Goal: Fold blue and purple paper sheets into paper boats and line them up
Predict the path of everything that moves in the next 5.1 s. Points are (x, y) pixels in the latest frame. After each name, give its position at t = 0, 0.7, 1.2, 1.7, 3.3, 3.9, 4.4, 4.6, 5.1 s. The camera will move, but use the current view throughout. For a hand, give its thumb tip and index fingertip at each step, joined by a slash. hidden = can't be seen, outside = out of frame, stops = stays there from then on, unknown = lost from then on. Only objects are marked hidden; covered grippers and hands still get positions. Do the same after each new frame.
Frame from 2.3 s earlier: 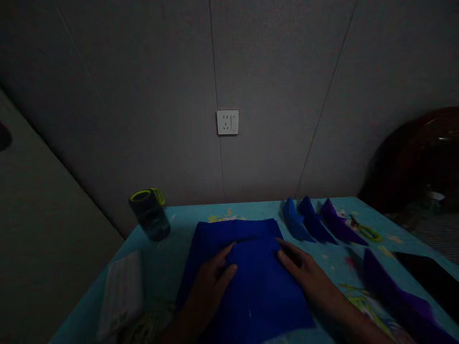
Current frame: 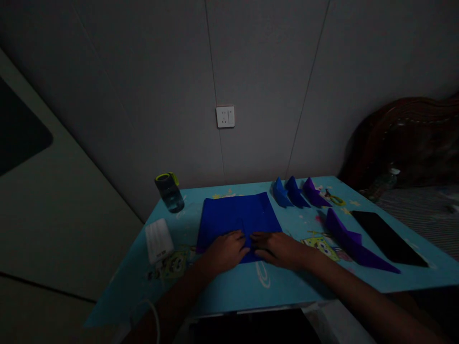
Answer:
folded blue paper: (249, 246) (251, 245) (252, 231) (234, 223) (234, 234) (240, 226) (228, 210) (222, 207) (236, 210)
right hand: (256, 253)/(249, 248) (257, 246)/(254, 241) (256, 222)/(250, 221) (242, 222)/(245, 203) (242, 235)/(233, 225) (243, 222)/(242, 210) (244, 223)/(246, 211) (253, 216)/(251, 207) (257, 205)/(260, 199)

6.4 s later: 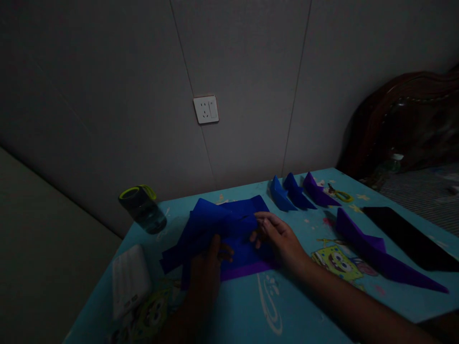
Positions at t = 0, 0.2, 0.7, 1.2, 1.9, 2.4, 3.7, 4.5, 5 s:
folded blue paper: (214, 231) (215, 233) (216, 246) (220, 227) (227, 211) (229, 211) (238, 222) (236, 211) (233, 209)
left hand: (222, 237)/(227, 250) (226, 240)/(233, 253) (231, 253)/(233, 245) (219, 238)/(227, 240) (201, 227)/(192, 215) (207, 227)/(197, 215) (209, 241)/(212, 237) (209, 229)/(209, 222) (213, 228)/(208, 222)
right hand: (261, 221)/(254, 219) (259, 222)/(267, 217) (257, 228)/(251, 220) (256, 225)/(255, 235) (259, 222)/(255, 227) (263, 220)/(257, 222) (275, 218)/(266, 216) (270, 209)/(272, 211) (267, 215)/(261, 208)

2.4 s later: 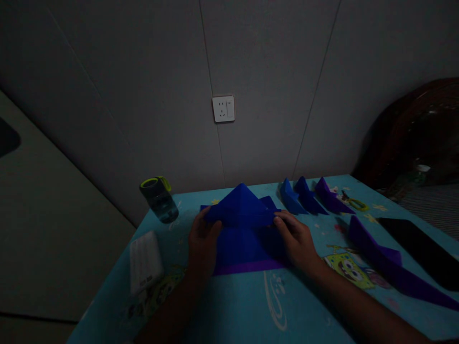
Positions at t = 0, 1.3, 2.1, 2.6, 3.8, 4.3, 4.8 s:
folded blue paper: (242, 207) (250, 219) (248, 208) (245, 206) (253, 215) (256, 211) (259, 207)
left hand: (220, 220)/(210, 209) (221, 234)/(224, 230) (222, 222)/(221, 216) (225, 222)/(220, 216) (239, 241)/(237, 250) (235, 230)/(233, 240) (230, 226)/(231, 221)
right hand: (274, 219)/(268, 221) (286, 218)/(278, 215) (282, 208)/(284, 211) (278, 215)/(273, 207) (282, 209)/(281, 207) (287, 206)/(288, 204) (291, 206)/(294, 204)

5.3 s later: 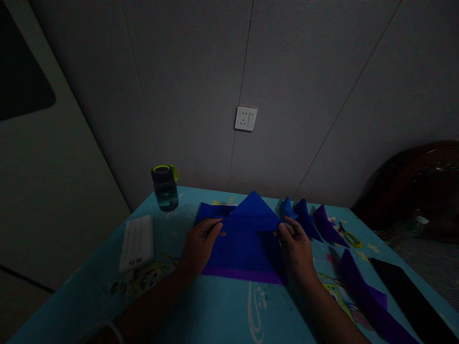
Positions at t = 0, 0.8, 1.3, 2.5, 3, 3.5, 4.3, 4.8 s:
folded blue paper: (252, 214) (248, 214) (245, 214) (238, 224) (242, 237) (240, 233) (253, 275) (254, 284)
left hand: (222, 225)/(223, 221) (220, 225)/(224, 221) (216, 223)/(218, 217) (231, 231)/(228, 222) (238, 240)/(235, 231) (230, 229)/(224, 232) (244, 259)/(242, 267) (248, 267)/(244, 276)
right hand: (280, 225)/(283, 219) (274, 227)/(279, 213) (273, 232)/(271, 218) (253, 257)/(245, 241) (263, 242)/(258, 264) (256, 242)/(251, 261) (262, 240)/(270, 261) (260, 237)/(259, 252)

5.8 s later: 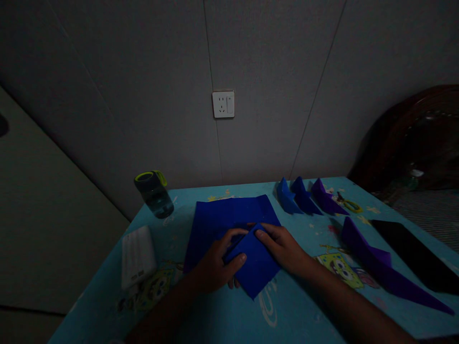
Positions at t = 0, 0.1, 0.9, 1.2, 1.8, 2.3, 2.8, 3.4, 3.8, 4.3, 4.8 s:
folded blue paper: (254, 260) (255, 262) (256, 269) (257, 270) (256, 258) (259, 258) (247, 223) (248, 223) (241, 216) (245, 221) (249, 221)
left hand: (246, 255)/(245, 236) (248, 260)/(246, 240) (249, 270)/(250, 239) (249, 269)/(249, 238) (246, 248)/(240, 225) (241, 239)/(235, 249) (231, 227)/(220, 233) (238, 233)/(232, 241) (236, 229)/(234, 229) (242, 238)/(243, 244) (227, 228)/(222, 213)
right hand: (255, 232)/(246, 233) (254, 234)/(245, 231) (252, 246)/(242, 228) (252, 246)/(241, 237) (262, 229)/(267, 246) (266, 221)/(271, 244) (266, 215)/(266, 232) (268, 214)/(258, 221) (260, 222)/(259, 240) (259, 223)/(253, 218) (263, 216)/(261, 207)

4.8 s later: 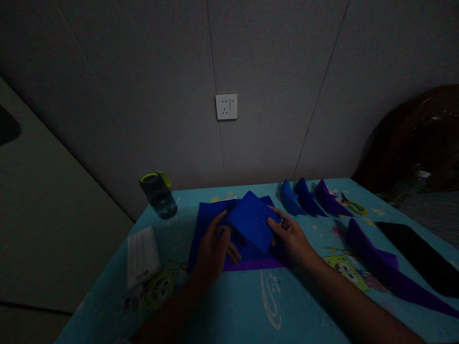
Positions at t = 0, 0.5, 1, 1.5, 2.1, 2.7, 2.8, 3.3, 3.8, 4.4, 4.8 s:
left hand: (230, 228)/(226, 214) (232, 232)/(233, 220) (230, 238)/(230, 216) (226, 234)/(231, 216) (223, 233)/(228, 216) (225, 227)/(232, 225) (225, 226)/(230, 232) (222, 225)/(225, 241) (228, 233)/(224, 212) (237, 245)/(238, 223) (241, 252)/(243, 229)
right hand: (267, 217)/(264, 208) (264, 221)/(262, 208) (262, 223)/(260, 211) (264, 221)/(261, 209) (262, 222)/(260, 211) (265, 221)/(264, 208) (265, 221)/(264, 207) (262, 224)/(261, 210) (263, 224)/(261, 207) (267, 221)/(266, 203) (265, 227)/(265, 218)

